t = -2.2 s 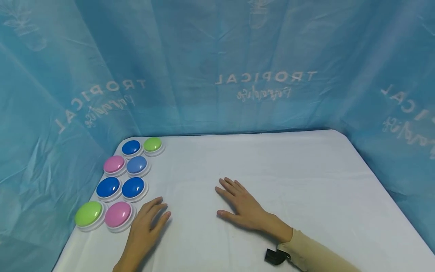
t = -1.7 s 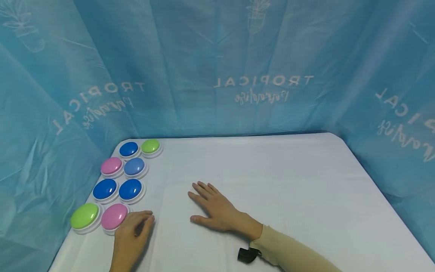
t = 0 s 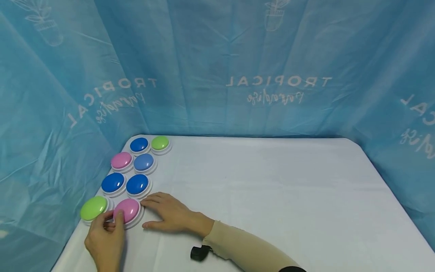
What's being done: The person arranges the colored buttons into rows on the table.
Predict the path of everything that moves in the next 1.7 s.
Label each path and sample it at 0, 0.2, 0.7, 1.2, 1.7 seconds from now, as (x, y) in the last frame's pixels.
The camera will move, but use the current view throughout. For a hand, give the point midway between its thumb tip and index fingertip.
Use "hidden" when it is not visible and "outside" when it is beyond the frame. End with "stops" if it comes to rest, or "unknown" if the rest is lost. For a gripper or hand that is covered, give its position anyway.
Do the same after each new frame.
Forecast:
pink button with white base: (127, 211) (133, 211) (164, 201) (180, 179) (178, 159)
left hand: (115, 212) (121, 210) (156, 208) (176, 195) (174, 170)
right hand: (141, 215) (145, 213) (174, 204) (188, 181) (185, 161)

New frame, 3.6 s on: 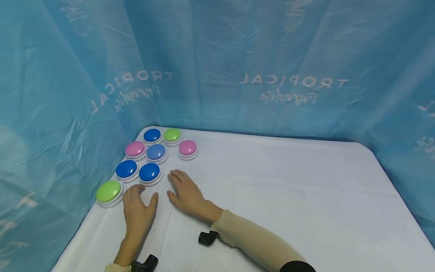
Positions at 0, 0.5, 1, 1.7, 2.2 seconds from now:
dark blue button with white base: (150, 173) (150, 173) (151, 174) (168, 183) (198, 188)
left hand: (149, 191) (145, 181) (145, 181) (162, 189) (191, 196)
right hand: (170, 183) (161, 180) (161, 181) (179, 192) (209, 198)

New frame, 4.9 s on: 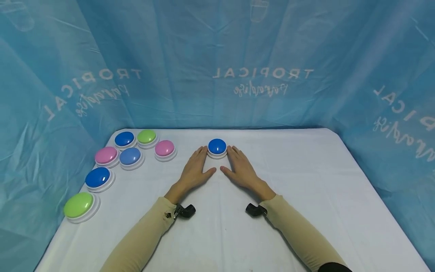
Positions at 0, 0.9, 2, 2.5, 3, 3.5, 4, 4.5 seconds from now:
green button with white base: (80, 206) (80, 206) (80, 206) (80, 206) (80, 204) (83, 205) (100, 207) (141, 201)
left hand: (211, 158) (204, 181) (121, 222) (67, 228) (61, 217) (66, 214) (85, 216) (130, 208)
right hand: (225, 158) (219, 177) (162, 196) (132, 203) (109, 206) (101, 209) (117, 209) (155, 205)

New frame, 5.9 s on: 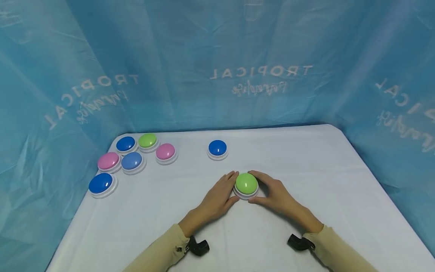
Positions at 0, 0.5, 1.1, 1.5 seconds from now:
green button with white base: (246, 184) (261, 164) (267, 151) (268, 149)
left hand: (240, 185) (255, 165) (261, 152) (262, 150)
right hand: (251, 187) (266, 167) (274, 154) (276, 152)

